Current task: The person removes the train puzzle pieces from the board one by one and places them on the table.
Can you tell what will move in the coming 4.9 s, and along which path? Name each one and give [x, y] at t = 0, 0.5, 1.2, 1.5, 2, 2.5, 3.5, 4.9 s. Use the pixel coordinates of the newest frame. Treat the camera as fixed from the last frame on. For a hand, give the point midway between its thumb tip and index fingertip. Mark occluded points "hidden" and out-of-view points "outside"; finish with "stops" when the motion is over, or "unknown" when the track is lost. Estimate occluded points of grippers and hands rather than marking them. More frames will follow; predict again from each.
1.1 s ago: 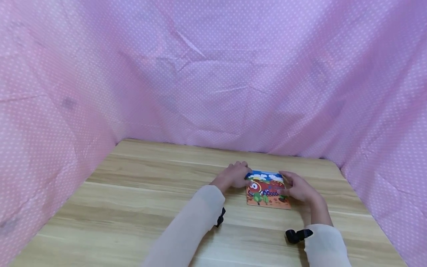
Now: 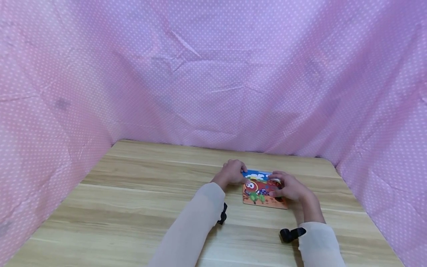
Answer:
corner puzzle piece with sky, cloud and green patch: [251, 177] [252, 177] [253, 176] [253, 174] [244, 168] [228, 165] [191, 169] [190, 173]
left hand: [248, 179] [248, 178] [249, 175] [249, 171] [240, 165] [223, 163] [185, 165] [205, 164]

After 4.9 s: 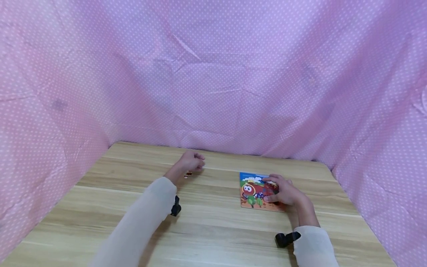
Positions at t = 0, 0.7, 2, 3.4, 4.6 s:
puzzle piece with blue sky and white cloud: [259, 180] [259, 180] [258, 180] [259, 179] [241, 168]
left hand: [202, 163] [232, 169] [253, 184] [254, 184] [233, 170]

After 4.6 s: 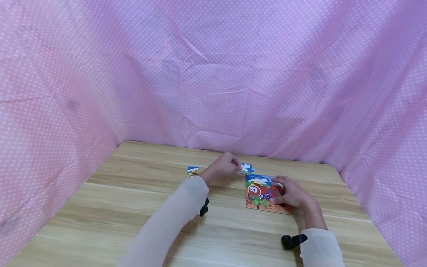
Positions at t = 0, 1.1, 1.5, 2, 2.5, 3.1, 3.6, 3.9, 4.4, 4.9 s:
puzzle piece with blue sky and white cloud: [247, 168] [215, 168] [211, 169] stops
left hand: [239, 170] [209, 169] [204, 170] [203, 172] [202, 173] [206, 169] [225, 169] [238, 172] [258, 178] [268, 184]

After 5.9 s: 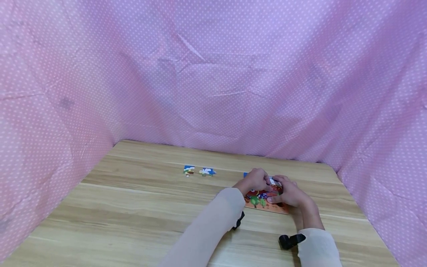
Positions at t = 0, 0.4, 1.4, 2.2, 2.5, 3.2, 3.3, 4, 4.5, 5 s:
puzzle piece with white cloud and red patch: [274, 182] [275, 183] [273, 182] [241, 169] [232, 168] [227, 173] stops
left hand: [271, 190] [271, 190] [270, 187] [238, 174] [229, 174] [222, 177] [222, 178] [225, 178] [240, 185] [252, 190]

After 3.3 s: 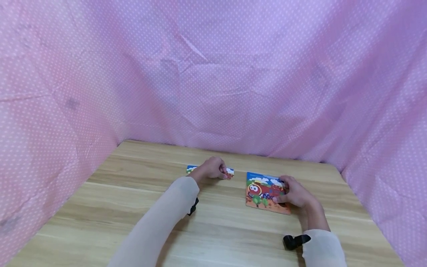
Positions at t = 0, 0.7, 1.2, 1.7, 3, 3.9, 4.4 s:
puzzle piece with red train face: [255, 189] [255, 189] [255, 189] [255, 189] [255, 189] [255, 185] [241, 179]
left hand: [225, 177] [228, 177] [243, 185] [254, 190] [254, 190] [251, 182] [237, 176]

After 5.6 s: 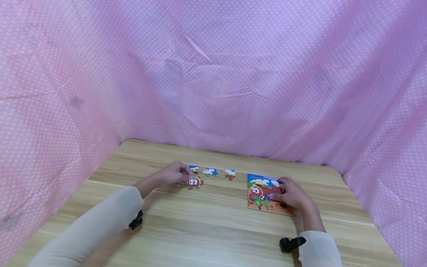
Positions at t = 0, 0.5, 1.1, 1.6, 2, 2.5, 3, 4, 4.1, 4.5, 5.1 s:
left hand: [188, 180] [183, 180] [186, 175] [219, 175] [244, 178] [264, 188] [270, 196] stops

